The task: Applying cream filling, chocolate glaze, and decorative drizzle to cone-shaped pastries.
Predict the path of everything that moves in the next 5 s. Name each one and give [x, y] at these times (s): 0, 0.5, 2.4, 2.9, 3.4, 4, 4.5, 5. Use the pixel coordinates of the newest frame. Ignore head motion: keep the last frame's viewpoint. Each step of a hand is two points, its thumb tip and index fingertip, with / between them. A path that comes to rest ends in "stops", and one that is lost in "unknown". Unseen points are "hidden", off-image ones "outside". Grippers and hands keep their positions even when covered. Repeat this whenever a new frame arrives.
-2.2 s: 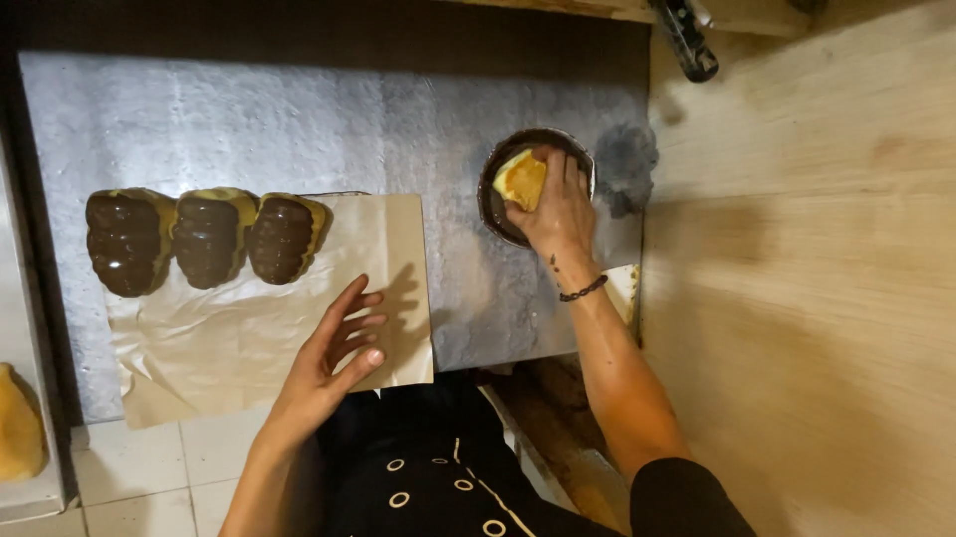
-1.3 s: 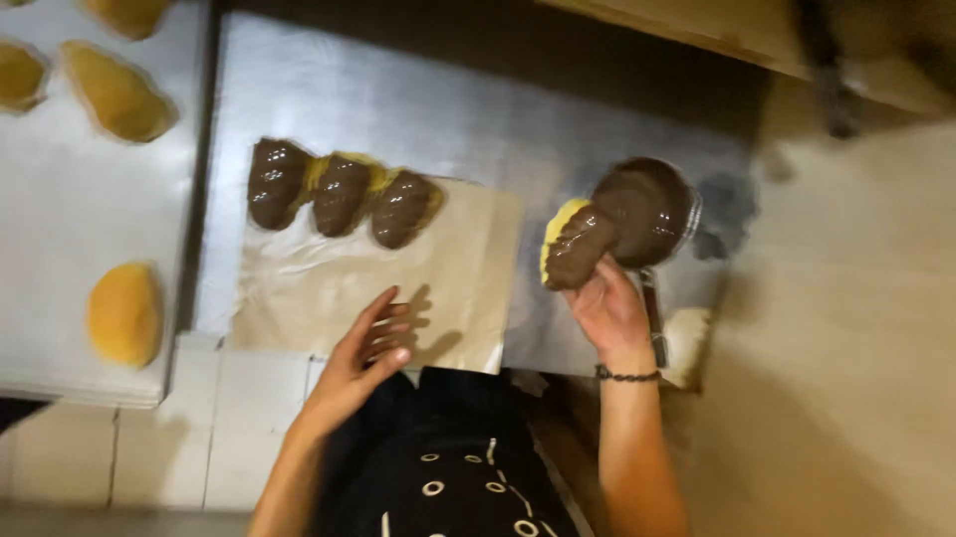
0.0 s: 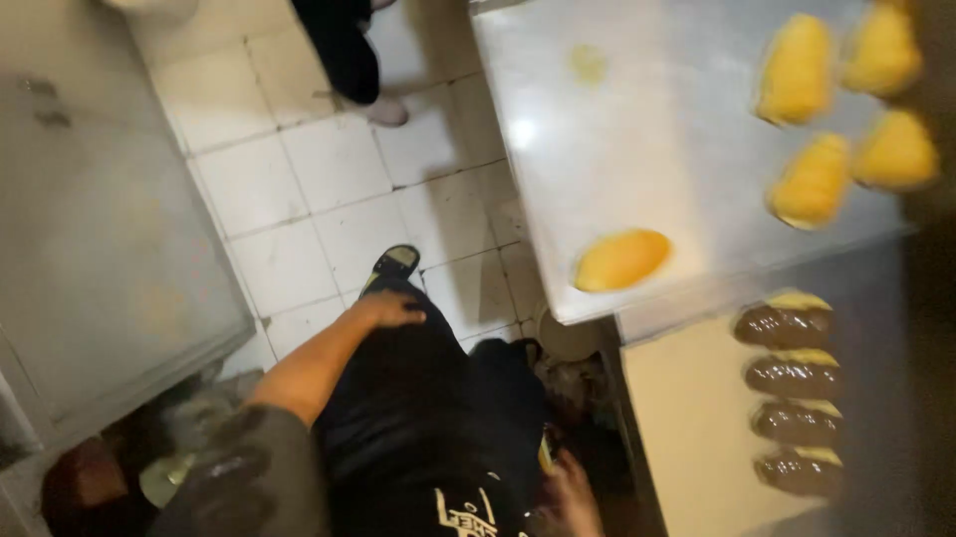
white plastic bucket: hidden hidden hidden hidden [690, 112] outside outside outside
left hand: [421, 318]/[415, 301] [393, 191]/[392, 189] outside outside outside outside outside outside
right hand: [554, 470]/[562, 454] [457, 302]/[467, 313] unknown

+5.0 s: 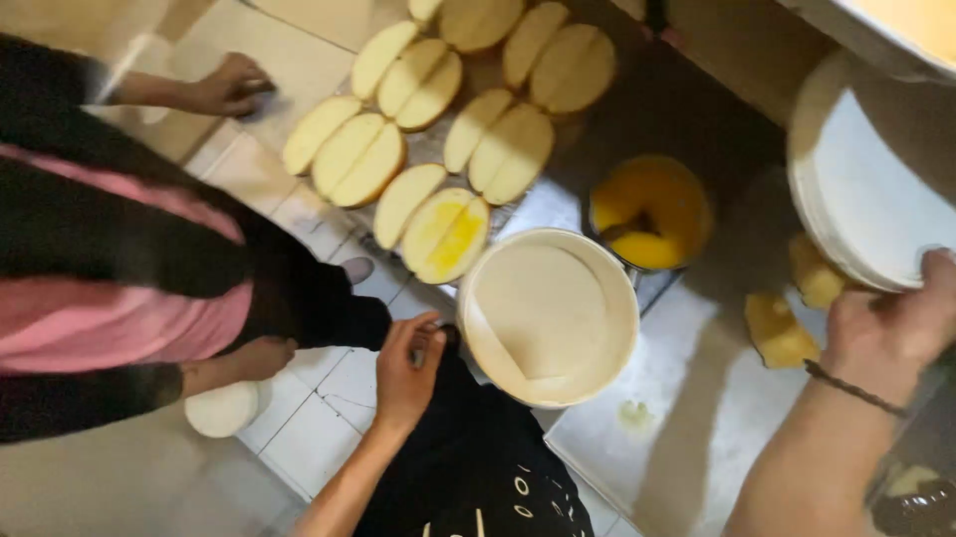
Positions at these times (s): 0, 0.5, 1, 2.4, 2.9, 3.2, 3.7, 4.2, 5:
white round bucket lid: [884, 176] outside stops
pastry brush: [624, 228] [624, 228] [683, 252] [825, 293] [704, 197] [614, 349] [824, 253] [673, 236] [670, 213]
bread slice: [318, 133] [318, 133] [351, 207] [645, 271] [582, 270] [571, 247] [699, 305] [688, 356] [282, 65]
left hand: [442, 338]/[439, 319] [334, 180]/[307, 170] [333, 212]/[321, 211] [499, 251]/[526, 237] [547, 247]/[568, 204] [537, 235]/[560, 197] [628, 331]/[657, 291] [546, 342]/[580, 320] [336, 140]/[350, 126]
right hand: [936, 259]/[930, 241] [777, 311]/[771, 281] [672, 266]/[669, 245] [883, 315]/[870, 321] [746, 188]/[803, 165] [644, 394]/[662, 399] [884, 278]/[886, 284] [682, 228]/[706, 221] [714, 216]/[732, 216]

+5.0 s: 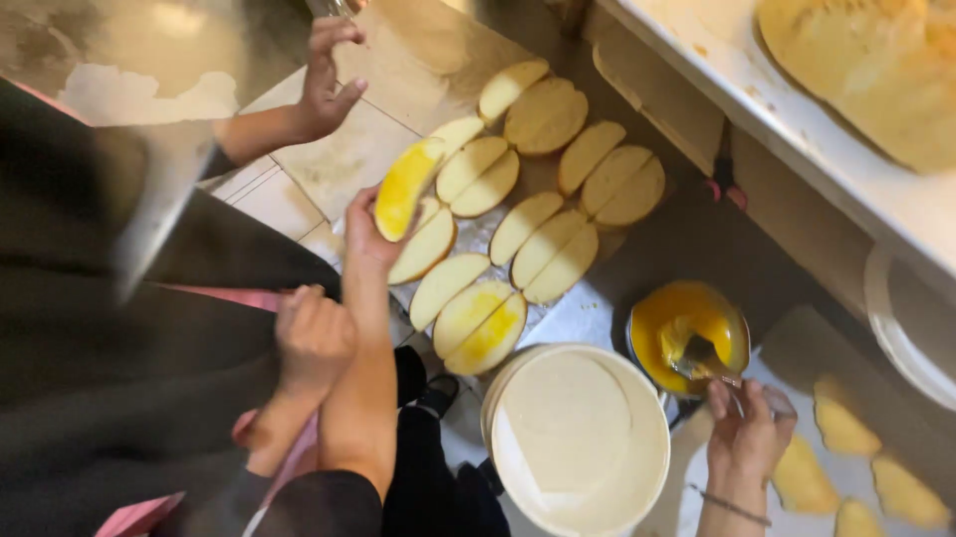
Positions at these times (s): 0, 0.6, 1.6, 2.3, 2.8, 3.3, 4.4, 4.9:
pastry brush: [708, 368] [744, 450] [829, 500] [854, 524] [828, 435] [778, 404] [695, 406] [667, 295]
bread slice: [406, 188] [410, 89] stops
bread slice: [415, 224] [415, 224] [761, 477] outside outside [731, 531] [392, 68] [396, 75]
left hand: [379, 192]/[396, 181] [365, 113]/[367, 122] [654, 362]/[692, 367] [685, 435]/[710, 432] [660, 507]/[677, 464] [576, 454]/[593, 424] [345, 101]/[368, 97] [244, 171]/[245, 167]
right hand: [753, 386]/[770, 390] [805, 487]/[808, 486] [923, 536]/[941, 521] outside/[942, 536] [892, 470]/[910, 476] [812, 410]/[844, 416] [734, 426]/[733, 426] [689, 314]/[690, 308]

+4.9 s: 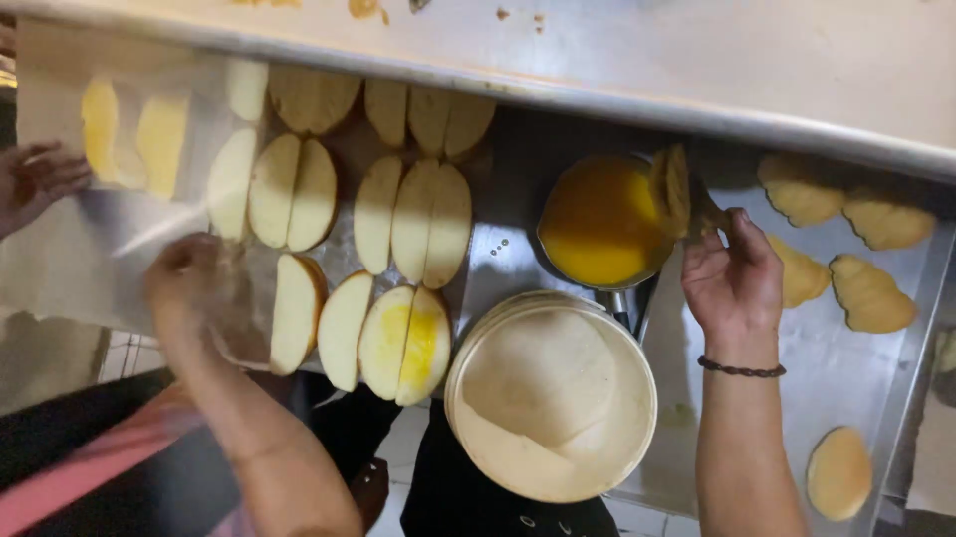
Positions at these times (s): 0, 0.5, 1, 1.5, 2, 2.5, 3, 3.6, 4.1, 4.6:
pastry brush: [702, 207] [759, 242] [662, 362] [594, 473] [738, 278] [744, 305] [735, 287] [752, 327] [816, 375] [661, 284]
bread slice: [296, 313] [323, 237] [406, 392] [569, 443] [573, 455] [554, 424] [559, 370] [352, 280] [293, 209] [172, 219]
left hand: [197, 252]/[199, 246] [358, 258]/[336, 197] [372, 290]/[440, 271] [490, 332]/[544, 322] [493, 358]/[543, 350] [533, 408]/[528, 362] [530, 355]/[527, 335] [341, 286]/[366, 257] [283, 222]/[280, 199] [164, 267]/[169, 263]
right hand: [739, 223]/[738, 214] [814, 260]/[811, 254] [750, 381]/[781, 339] [619, 516]/outside [823, 282]/[858, 274] [834, 316]/[849, 313] [805, 298]/[831, 294] [810, 344]/[818, 339] [859, 397]/[881, 337] [712, 299]/[712, 291]

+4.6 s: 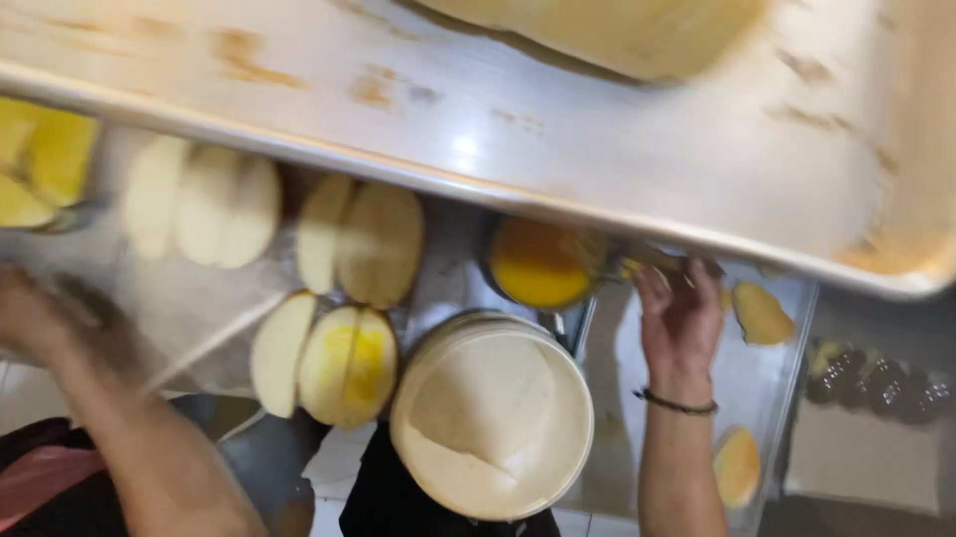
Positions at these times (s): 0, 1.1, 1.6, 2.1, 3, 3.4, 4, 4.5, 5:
cone-shaped pastry: [762, 313] [762, 313] [762, 313] [732, 341] outside outside outside outside [784, 426]
left hand: [12, 269]/[18, 264] outside [641, 291]/[721, 250] [748, 404]/[757, 328] outside outside outside [786, 502]/[785, 463] [672, 344]/[688, 317]
right hand: [695, 267]/[692, 260] outside unknown

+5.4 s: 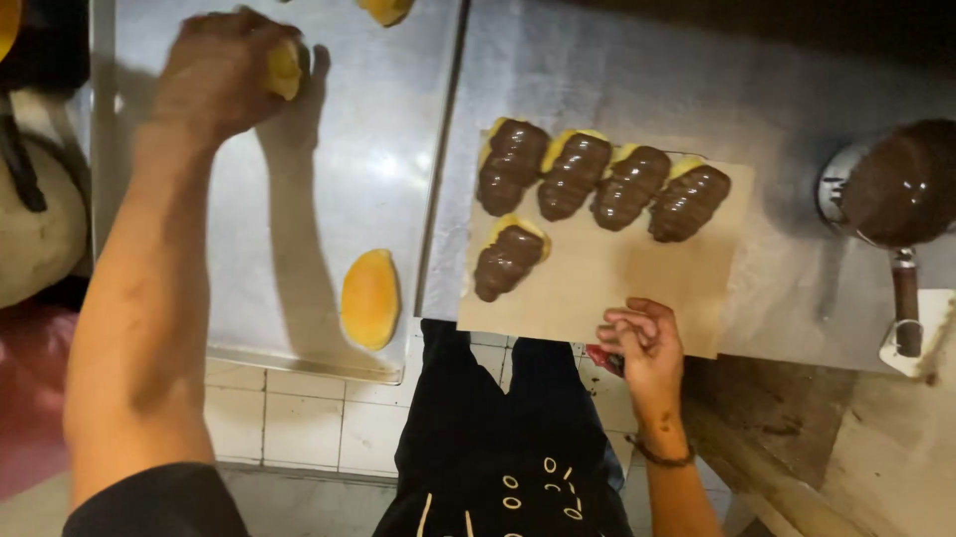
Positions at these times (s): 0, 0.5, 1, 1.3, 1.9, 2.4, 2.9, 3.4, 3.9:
cone-shaped pastry: [278, 69] [715, 306] [867, 194] [838, 172] [867, 196] [805, 224] [587, 266] [566, 257] [566, 257]
cone-shaped pastry: [387, 10] [387, 10] [387, 10] [387, 10] [387, 10] [387, 10] [387, 10] [387, 10] outside
left hand: [280, 90]/[293, 36] [725, 340]/[744, 230] [849, 272]/[829, 184] [747, 285]/[723, 213] [735, 290]/[712, 219] [706, 297]/[687, 226] [478, 296]/[429, 245] [390, 218]/[373, 186] [488, 3]/outside
right hand: [622, 324]/[632, 301] [727, 351]/[766, 288] [882, 216]/outside [844, 201]/[911, 156] [923, 206]/outside [921, 242]/[904, 211] [649, 261]/[654, 240] [604, 256]/[618, 229] [721, 325]/[726, 307]

